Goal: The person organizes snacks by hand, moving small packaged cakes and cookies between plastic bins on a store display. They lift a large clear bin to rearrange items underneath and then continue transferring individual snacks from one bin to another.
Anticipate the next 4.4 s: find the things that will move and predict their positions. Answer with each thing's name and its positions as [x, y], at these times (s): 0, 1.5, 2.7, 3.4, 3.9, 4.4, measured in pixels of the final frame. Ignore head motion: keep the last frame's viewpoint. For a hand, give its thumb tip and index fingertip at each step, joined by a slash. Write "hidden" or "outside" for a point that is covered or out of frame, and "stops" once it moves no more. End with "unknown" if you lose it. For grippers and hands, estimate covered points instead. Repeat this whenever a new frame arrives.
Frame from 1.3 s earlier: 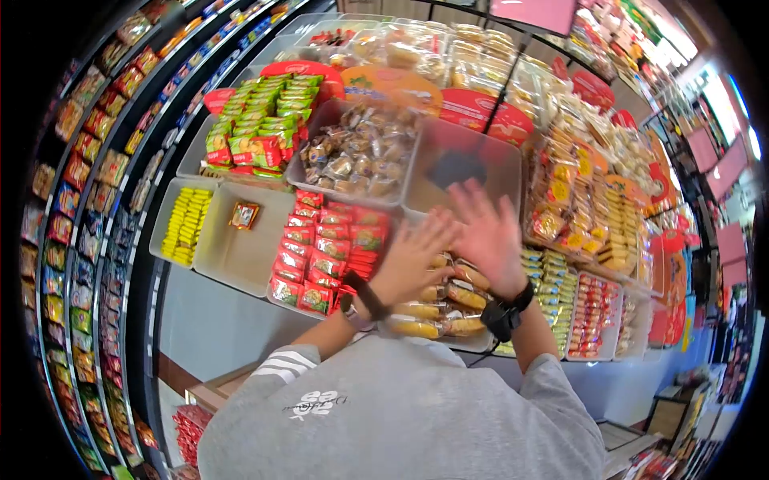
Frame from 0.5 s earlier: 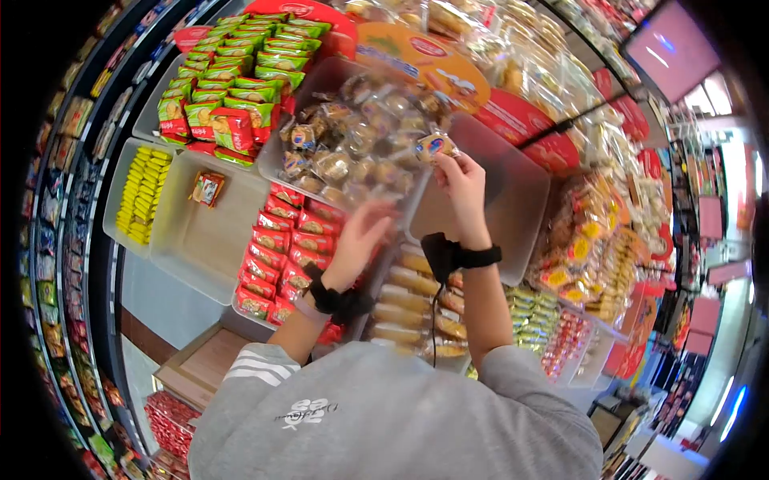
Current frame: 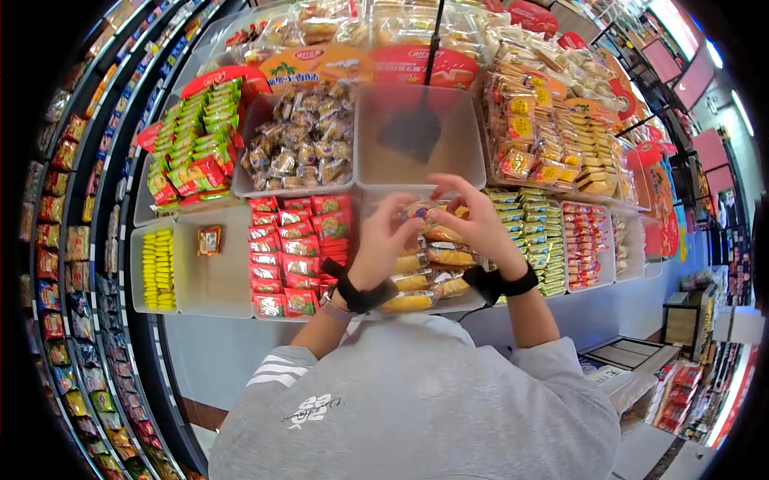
small round cake in clear wrapper: [418, 214] [373, 112] stops
small round cake in clear wrapper: hidden hidden [390, 123] [378, 126] [370, 117] [370, 117]
left hand: [418, 216]/[415, 200] [398, 173]/[401, 159] [383, 139]/[371, 129] [397, 160]/[392, 153] [399, 167]/[391, 163] [359, 130]/[374, 127]
right hand: [434, 204]/[434, 188] [364, 102]/[369, 95] [390, 127]/[388, 120] [375, 120]/[388, 114] [346, 154]/[333, 137] [383, 119]/[379, 95]

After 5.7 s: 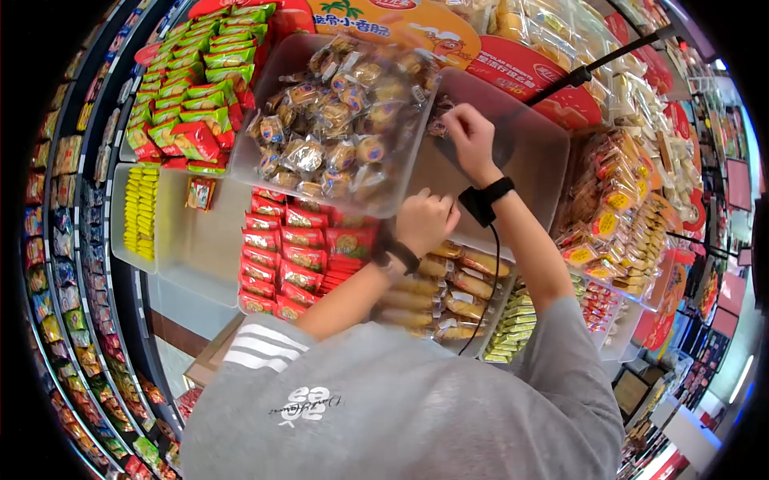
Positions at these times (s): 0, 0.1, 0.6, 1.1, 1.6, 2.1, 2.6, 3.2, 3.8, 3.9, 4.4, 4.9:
small round cake in clear wrapper: hidden hidden [432, 123] [437, 143] stops
left hand: [452, 205]/[446, 199] [454, 209]/[441, 210] [455, 206]/[441, 210] [454, 202]/[442, 207] [455, 201]/[442, 205] [432, 322]/[437, 312] [399, 429]/[402, 423] [452, 436]/[453, 431] [486, 437]/[488, 432] [483, 439]/[484, 433] [370, 427]/[374, 424] [399, 396]/[400, 393]
right hand: [439, 119]/[444, 116] [400, 145]/[396, 131] [433, 115]/[438, 99] [440, 139]/[449, 133] [485, 120]/[487, 115] [527, 387]/[526, 372] [454, 423]/[459, 418] [449, 422]/[444, 421] [535, 418]/[541, 415] [561, 438]/[571, 443] unknown

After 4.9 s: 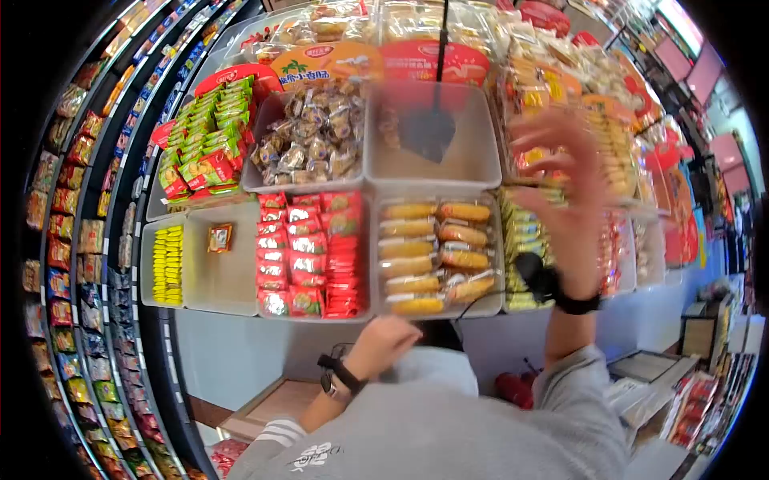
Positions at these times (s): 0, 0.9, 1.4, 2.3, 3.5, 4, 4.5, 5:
small round cake in clear wrapper: hidden hidden hidden hidden [386, 162] [414, 132] [395, 149] [490, 165]
left hand: [414, 336]/[415, 333] [392, 301]/[390, 290] [414, 201]/[409, 170] [408, 206]/[414, 171] [379, 169]/[380, 163] [418, 209]/[419, 208] [440, 362]/[433, 351] [369, 338]/[367, 328]
right hand: [505, 188]/[531, 123] [431, 193]/[443, 171] [399, 109]/[406, 98] [387, 126]/[395, 115] [408, 171]/[422, 136] [423, 131]/[422, 120] [405, 145]/[403, 134] [497, 167]/[499, 153]

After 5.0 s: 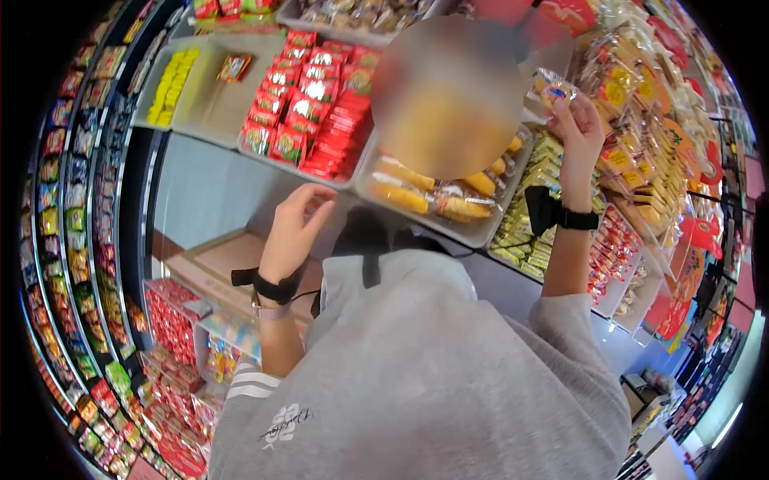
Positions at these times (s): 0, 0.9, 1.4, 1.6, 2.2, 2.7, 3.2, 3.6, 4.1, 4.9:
small round cake in clear wrapper: [554, 91] [454, 34] stops
small round cake in clear wrapper: hidden hidden hidden hidden outside [460, 55] [448, 44] hidden hidden [449, 43]
small round cake in clear wrapper: hidden hidden hidden hidden hidden hidden hidden hidden [392, 43] [467, 49]
left hand: [332, 203]/[335, 192] [476, 54]/[467, 57] [444, 47]/[442, 41] [403, 56]/[403, 57] [398, 36]/[400, 32] [475, 56]/[474, 53] [465, 62]/[453, 55] [443, 42]/[447, 34] [372, 32]/[378, 26] [457, 40]/[448, 29]
right hand: [560, 99]/[567, 89] [450, 35]/[463, 35] [469, 5]/[480, 6] [409, 6]/outside outside [462, 46]/[469, 43] [445, 33]/[452, 32] [444, 17]/[446, 17] [397, 34]/[399, 24] [472, 25]/[471, 20]

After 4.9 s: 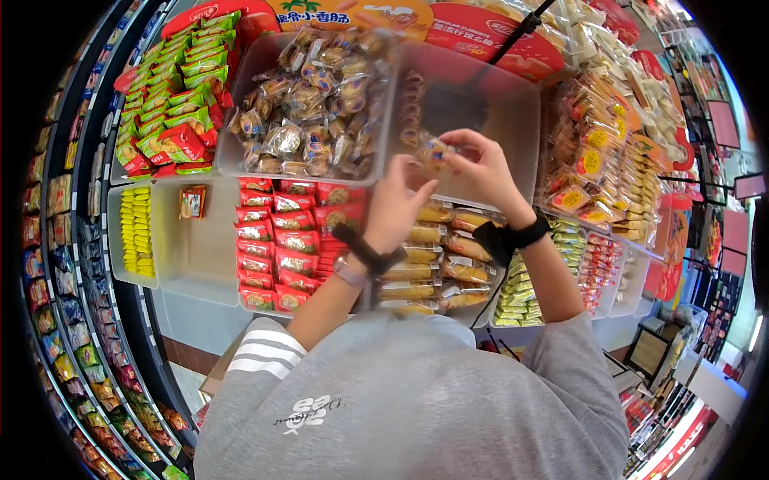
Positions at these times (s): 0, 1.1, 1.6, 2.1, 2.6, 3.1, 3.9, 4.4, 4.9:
small round cake in clear wrapper: [435, 155] [406, 145] stops
small round cake in clear wrapper: hidden hidden [314, 151] [399, 148] [415, 151] [430, 140] [406, 158] [404, 163] [404, 163]
left hand: [433, 180]/[419, 162] [398, 180]/[397, 173] [316, 168]/[298, 147] [406, 157]/[397, 140] [402, 163]/[392, 148] [407, 164]/[404, 154] [448, 205]/[441, 187] [433, 194]/[432, 178] [315, 139]/[282, 124]
right hand: [445, 153]/[440, 138] [418, 119]/[432, 124] [327, 153]/[316, 133] [424, 146]/[419, 119] [419, 148]/[423, 144] [422, 148]/[418, 131] [416, 169]/[416, 145] [413, 161]/[417, 146] [450, 177]/[455, 160]

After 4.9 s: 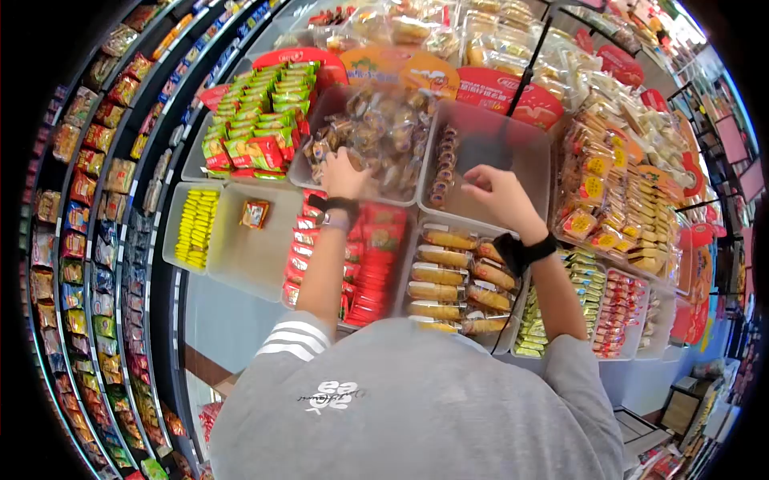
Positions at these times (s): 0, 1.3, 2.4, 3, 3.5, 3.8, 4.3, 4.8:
small round cake in clear wrapper: [353, 157] [450, 264] [438, 198] stops
small round cake in clear wrapper: hidden hidden hidden [343, 172] [461, 288] [482, 312] [487, 254] [484, 143]
left hand: [370, 166]/[347, 151] [463, 275]/[430, 266] [448, 216]/[445, 202] [353, 183]/[348, 177] [451, 292]/[441, 281] [464, 336]/[475, 337] [480, 269]/[487, 247] [477, 190]/[471, 179]
right hand: [466, 187]/[471, 178] [455, 277]/[455, 262] [437, 206]/[446, 197] [497, 223]/[497, 225] [497, 301]/[494, 269] [495, 310]/[489, 291] [507, 265]/[508, 239] [485, 139]/[491, 135]

